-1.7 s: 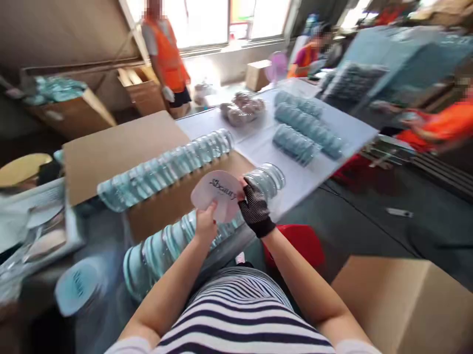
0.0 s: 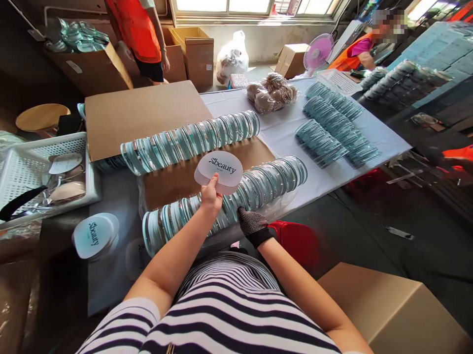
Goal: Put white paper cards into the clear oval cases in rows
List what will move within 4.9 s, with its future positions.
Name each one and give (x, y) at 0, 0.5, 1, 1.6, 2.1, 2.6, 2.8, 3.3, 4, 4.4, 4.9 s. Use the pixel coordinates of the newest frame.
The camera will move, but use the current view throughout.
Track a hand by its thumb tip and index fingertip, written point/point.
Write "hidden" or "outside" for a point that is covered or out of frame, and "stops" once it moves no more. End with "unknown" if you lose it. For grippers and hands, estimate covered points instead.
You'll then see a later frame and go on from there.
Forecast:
stack of white oval paper cards: (219, 172) (222, 182) (213, 178) (206, 176) (206, 177) (206, 180) (200, 192) (186, 185) (183, 189) (185, 187) (185, 191)
white oval paper card: hidden (228, 180) (249, 181) (225, 216) hidden hidden hidden hidden hidden hidden hidden
white oval paper card: hidden hidden hidden hidden hidden (210, 176) (208, 186) (228, 247) hidden hidden hidden
left hand: (216, 175)/(211, 170) (224, 183)/(219, 175) (213, 181)/(208, 176) (202, 178)/(199, 174) (202, 181)/(197, 175) (205, 184)/(196, 177) (204, 192)/(197, 185) (181, 188)/(176, 183) (181, 192)/(176, 184) (180, 191)/(178, 185) (179, 194)/(178, 188)
right hand: (239, 214)/(236, 215) (241, 184)/(242, 171) (255, 198)/(254, 196) (231, 222)/(234, 222) (227, 221)/(227, 221) (236, 188)/(235, 177) (220, 191)/(218, 174) (238, 254)/(237, 245) (205, 236)/(210, 230) (217, 235)/(219, 238) (208, 234)/(208, 239)

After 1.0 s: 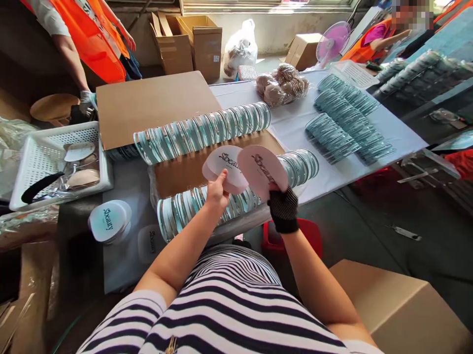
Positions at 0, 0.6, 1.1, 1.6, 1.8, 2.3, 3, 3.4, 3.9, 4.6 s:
stack of white oval paper cards: (225, 168) (218, 166) (218, 166) (219, 169) (214, 180) (199, 174) (196, 178) (197, 176) (198, 180) (199, 189)
white oval paper card: (262, 171) (236, 206) hidden hidden hidden hidden hidden hidden hidden hidden
white oval paper card: hidden hidden hidden (223, 166) (222, 175) (239, 235) hidden hidden hidden hidden
left hand: (225, 171)/(220, 166) (215, 168)/(211, 164) (215, 170)/(209, 165) (218, 173)/(208, 166) (217, 181)/(210, 174) (194, 177)/(189, 172) (194, 181)/(189, 173) (193, 180)/(191, 174) (193, 183)/(191, 176) (200, 191)/(196, 185)
right hand: (268, 189)/(266, 186) (242, 212)/(244, 212) (237, 211)/(237, 212) (250, 178)/(248, 168) (234, 180)/(232, 164) (251, 242)/(248, 234) (217, 224)/(221, 219) (228, 224)/(230, 227) (219, 223)/(218, 227) (208, 205)/(209, 189)

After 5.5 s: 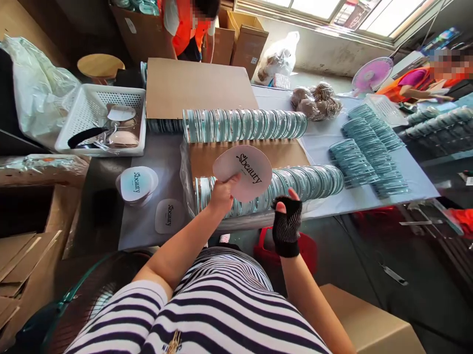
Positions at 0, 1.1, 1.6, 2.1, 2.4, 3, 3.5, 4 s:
stack of white oval paper cards: (240, 172) (214, 162) (212, 163) (209, 162) (212, 162) (196, 164) (167, 216) (164, 217)
white oval paper card: (248, 171) (229, 202) (228, 205) hidden hidden hidden hidden hidden
white oval paper card: hidden hidden hidden hidden (216, 161) (253, 176) (246, 221) (212, 210)
left hand: (240, 173)/(232, 165) (210, 163)/(209, 158) (208, 163)/(209, 159) (205, 162)/(207, 158) (210, 164)/(204, 156) (193, 166)/(190, 159) (171, 213)/(156, 201) (206, 189)/(204, 177)

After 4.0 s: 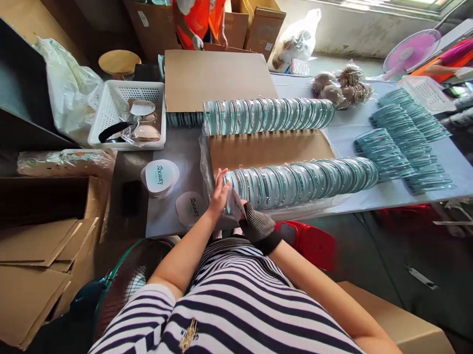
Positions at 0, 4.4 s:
long row of clear oval cases: (302, 183) (318, 173)
right hand: (242, 219)/(240, 204) (393, 190)/(383, 187)

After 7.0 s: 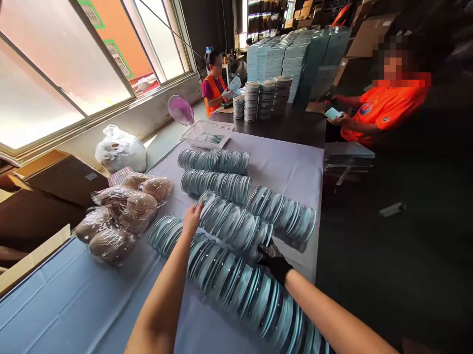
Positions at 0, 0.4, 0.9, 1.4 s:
short row of clear oval cases: (234, 225) (229, 207) (309, 155) (277, 175)
left hand: (200, 204)/(201, 207) (172, 229)/(164, 204) (264, 159)/(272, 134) (250, 177)/(250, 165)

